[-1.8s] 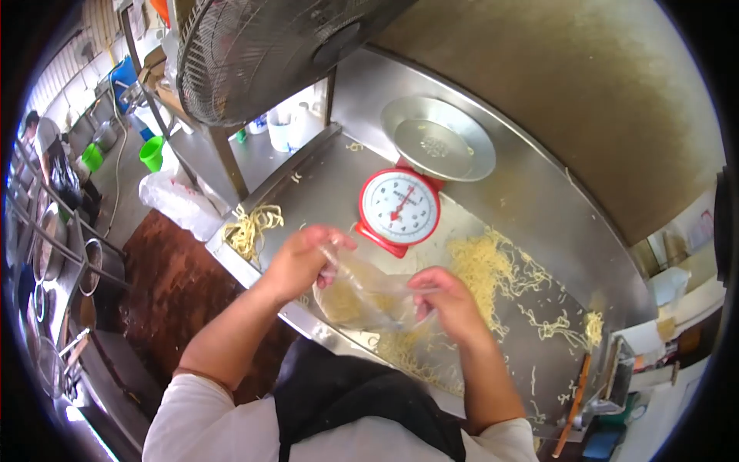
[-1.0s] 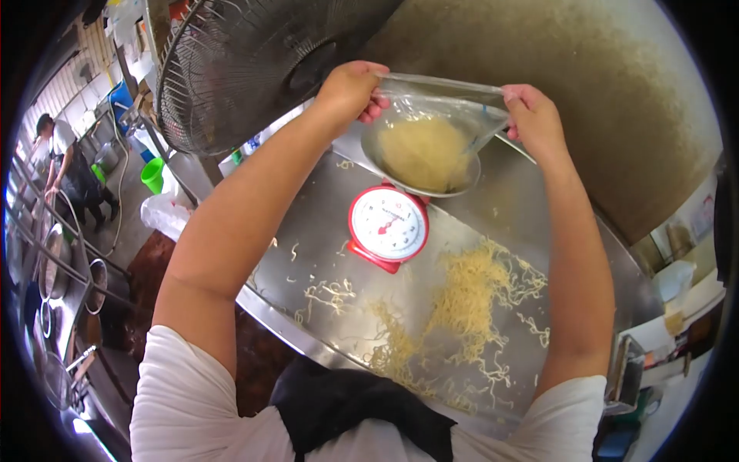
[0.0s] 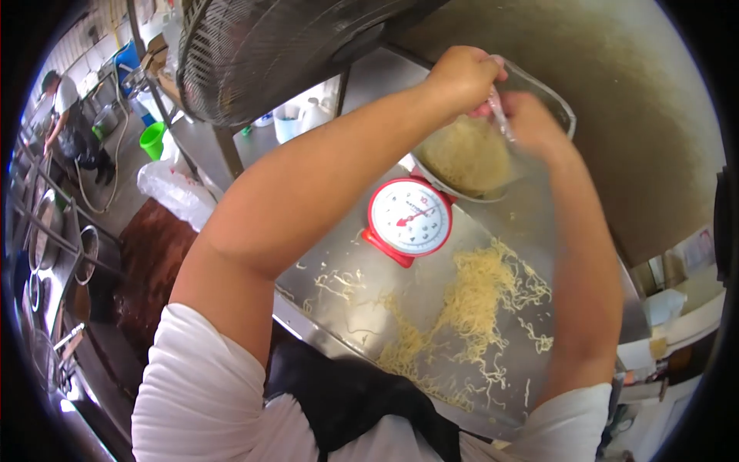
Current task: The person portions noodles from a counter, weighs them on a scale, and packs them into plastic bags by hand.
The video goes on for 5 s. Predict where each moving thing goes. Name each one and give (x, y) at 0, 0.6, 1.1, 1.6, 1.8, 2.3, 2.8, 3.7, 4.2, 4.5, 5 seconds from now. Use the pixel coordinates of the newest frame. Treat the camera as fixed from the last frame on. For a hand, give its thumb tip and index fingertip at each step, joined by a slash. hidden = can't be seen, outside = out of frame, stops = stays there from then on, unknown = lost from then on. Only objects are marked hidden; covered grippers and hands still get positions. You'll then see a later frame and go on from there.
clear plastic bag of noodles: (471, 150) (470, 156) (472, 156) (485, 158) (482, 163) (464, 150) (465, 153) (465, 153) (465, 153) (465, 153) (477, 154)
handful of yellow noodles: hidden hidden (511, 109) (530, 48) (569, 10) (537, 57) (502, 169) (437, 298) (439, 307) hidden hidden
left hand: (497, 64)/(501, 81) (471, 100)/(483, 90) (499, 107)/(499, 93) (520, 42)/(534, 49) outside/(560, 10) outside unknown
right hand: (490, 121)/(488, 114) (499, 125)/(495, 119) (527, 95)/(521, 88) (522, 109)/(522, 107) (499, 110)/(501, 118) (504, 146)/(501, 141) unknown

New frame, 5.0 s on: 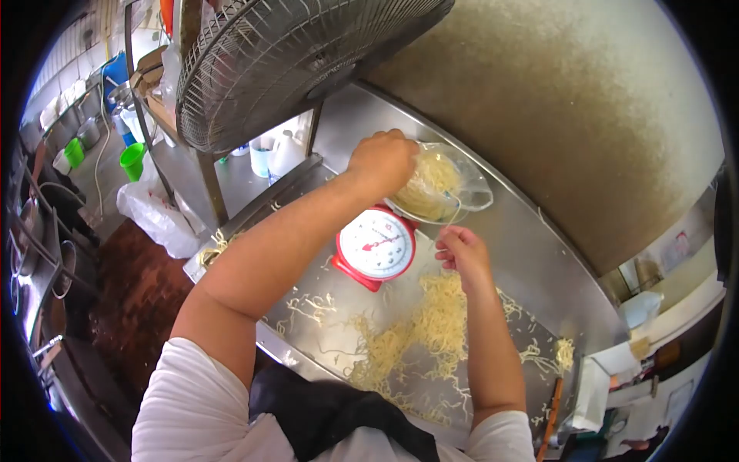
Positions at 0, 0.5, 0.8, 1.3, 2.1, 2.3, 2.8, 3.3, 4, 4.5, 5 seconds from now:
clear plastic bag of noodles: (434, 181) (430, 179) (425, 178) (427, 179) (417, 250) (352, 336) (351, 368) (343, 350) (329, 344) (331, 350) (334, 357)
left hand: (410, 160)/(410, 154) (446, 108)/(444, 109) (423, 135)/(422, 118) (399, 149)/(399, 136) (407, 92)/(427, 104) (334, 298)/(343, 292) (330, 352)/(334, 335) (338, 343)/(336, 320) (346, 329)/(338, 310) (340, 339)/(337, 327) (340, 339)/(333, 322)
right hand: (445, 232)/(443, 233) (458, 158)/(462, 145) (480, 177)/(499, 151) (471, 192)/(479, 183) (540, 182)/(538, 185) (448, 303)/(452, 301) (354, 339)/(349, 326) (351, 320)/(348, 317) (364, 293)/(351, 304) (354, 315)/(348, 320) (348, 354)/(345, 361)

